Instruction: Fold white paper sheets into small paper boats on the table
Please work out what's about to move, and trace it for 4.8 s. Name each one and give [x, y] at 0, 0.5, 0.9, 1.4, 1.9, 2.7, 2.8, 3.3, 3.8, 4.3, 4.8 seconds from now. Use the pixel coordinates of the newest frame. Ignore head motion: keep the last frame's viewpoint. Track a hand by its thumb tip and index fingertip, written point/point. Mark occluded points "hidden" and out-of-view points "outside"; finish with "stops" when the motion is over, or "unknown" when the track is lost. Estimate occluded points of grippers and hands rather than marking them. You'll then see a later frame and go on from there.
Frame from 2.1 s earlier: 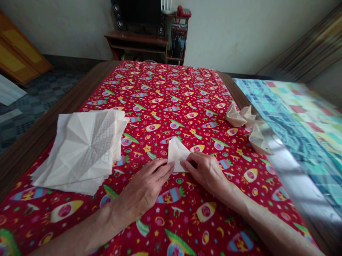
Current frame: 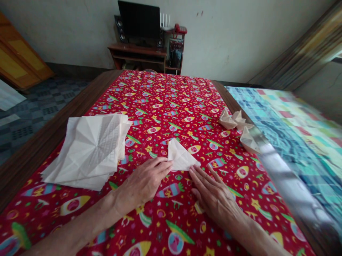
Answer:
left hand: [161, 175]/[176, 168] [169, 156]/[176, 158] [173, 154]/[181, 142] [172, 152]/[180, 138] [167, 148]/[169, 147] [172, 155]/[171, 149] [171, 154]/[170, 152] [166, 159]/[169, 160] [172, 173]/[183, 159] [176, 174]/[184, 161] [158, 170]/[168, 161]
right hand: [196, 189]/[188, 172] [188, 169]/[191, 171] [190, 168]/[196, 164] [191, 167]/[193, 161] [192, 152]/[191, 154] [186, 153]/[187, 153] [187, 153]/[187, 154] [193, 156]/[186, 157] [191, 171]/[180, 161] [194, 173]/[186, 159] [195, 164]/[190, 159]

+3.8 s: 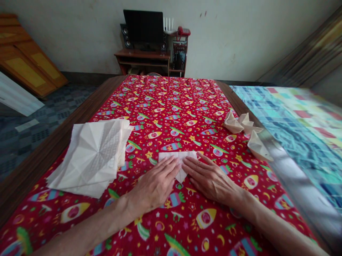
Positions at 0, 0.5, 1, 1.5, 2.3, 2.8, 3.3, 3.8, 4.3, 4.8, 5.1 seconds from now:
folded white paper: [178, 161] [179, 162] [178, 163] [178, 162] [177, 151] [176, 161] [176, 157] [177, 158] [177, 156] stops
left hand: [172, 180]/[184, 166] [176, 182]/[185, 168] [158, 178]/[168, 167] [171, 164]/[168, 150] [163, 148]/[166, 152] [160, 168]/[164, 168] [161, 158]/[160, 163] [162, 156]/[158, 160] [176, 172]/[187, 164] [184, 181]/[188, 165] [183, 184]/[185, 164]
right hand: [193, 179]/[181, 168] [196, 182]/[186, 166] [197, 172]/[191, 166] [189, 163]/[191, 148] [193, 153]/[192, 155] [191, 169]/[189, 170] [192, 161]/[194, 167] [191, 160]/[194, 165] [191, 160]/[195, 166] [193, 162]/[188, 151] [185, 184]/[179, 163]

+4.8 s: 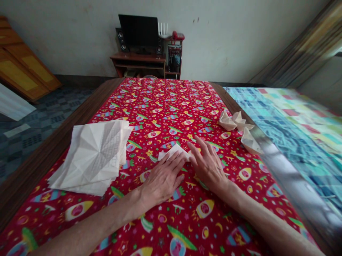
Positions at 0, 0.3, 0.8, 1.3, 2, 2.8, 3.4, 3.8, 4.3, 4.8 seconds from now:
folded white paper: [176, 153] [175, 152] [176, 154] [172, 153] [166, 148] [175, 155] stops
left hand: [184, 176]/[187, 161] [182, 179]/[184, 161] [161, 175]/[166, 159] [157, 157]/[162, 147] [169, 153]/[168, 155] [168, 150]/[173, 146] [167, 156]/[175, 151] [168, 156]/[175, 153] [169, 162]/[175, 157] [168, 158]/[176, 147]
right hand: [192, 158]/[186, 148] [185, 179]/[178, 159] [190, 176]/[185, 160] [178, 161]/[181, 157] [176, 156]/[175, 158] [184, 151]/[178, 148] [185, 159]/[178, 153] [181, 166]/[177, 165] [184, 163]/[180, 160] [184, 163]/[180, 160]

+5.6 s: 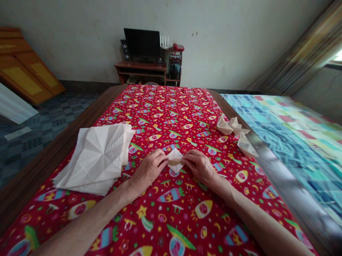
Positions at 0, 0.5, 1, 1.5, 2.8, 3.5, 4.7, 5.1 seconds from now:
left hand: [168, 161]/[168, 163] [167, 160]/[168, 163] [166, 164]/[168, 166] [166, 162]/[168, 164] [167, 158]/[166, 161] [164, 161]/[165, 163] [166, 158]/[164, 162] [164, 156]/[166, 155]
right hand: [183, 161]/[181, 163] [184, 162]/[180, 154] [180, 167]/[175, 164] [180, 166]/[180, 166] [181, 158]/[183, 164] [182, 159]/[182, 163] [179, 156]/[184, 160] [179, 156]/[184, 160]

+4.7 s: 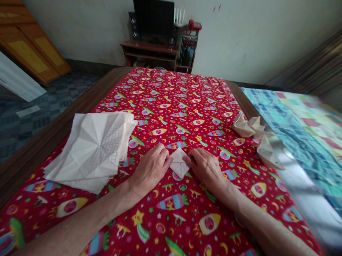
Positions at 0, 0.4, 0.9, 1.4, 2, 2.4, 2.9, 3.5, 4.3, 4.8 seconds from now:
folded white paper: [180, 163] [179, 162] [181, 163] [179, 162] [180, 162] [182, 154] [176, 161] [181, 168] [181, 165] [179, 162]
left hand: [170, 157]/[167, 161] [168, 155]/[171, 154] [178, 177]/[186, 160] [168, 173]/[176, 159] [175, 157]/[170, 160] [184, 161]/[178, 160] [170, 160]/[171, 161] [173, 175]/[178, 173] [172, 172]/[173, 173] [170, 162]/[167, 164]
right hand: [186, 156]/[190, 162] [185, 157]/[190, 161] [188, 158]/[186, 157] [198, 177]/[184, 165] [190, 171]/[184, 164] [187, 157]/[182, 153] [183, 159]/[178, 158] [198, 174]/[187, 172] [189, 178]/[184, 175] [188, 165]/[189, 169]

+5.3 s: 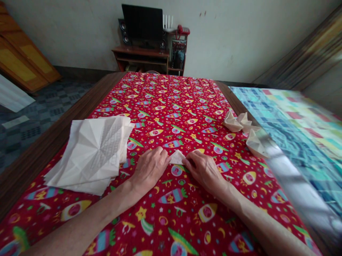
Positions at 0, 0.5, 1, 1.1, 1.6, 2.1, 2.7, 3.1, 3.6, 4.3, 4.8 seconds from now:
folded white paper: [177, 159] [179, 156] [178, 157] [178, 156] [177, 159] [174, 156] [173, 152] [179, 151] [180, 157] [181, 159] [181, 160]
left hand: [169, 157]/[164, 161] [177, 174]/[184, 159] [177, 179]/[183, 162] [176, 179]/[181, 162] [162, 173]/[167, 159] [159, 162]/[167, 156] [175, 157]/[178, 142] [174, 155]/[180, 142] [177, 155]/[181, 151] [175, 161]/[175, 163] [176, 157]/[173, 161]
right hand: [185, 159]/[187, 164] [185, 160]/[189, 166] [185, 172]/[176, 166] [188, 176]/[177, 168] [190, 173]/[182, 167] [182, 163]/[180, 161] [180, 159]/[179, 159] [185, 156]/[181, 154] [188, 158]/[185, 156] [190, 164]/[186, 163] [189, 160]/[189, 163]

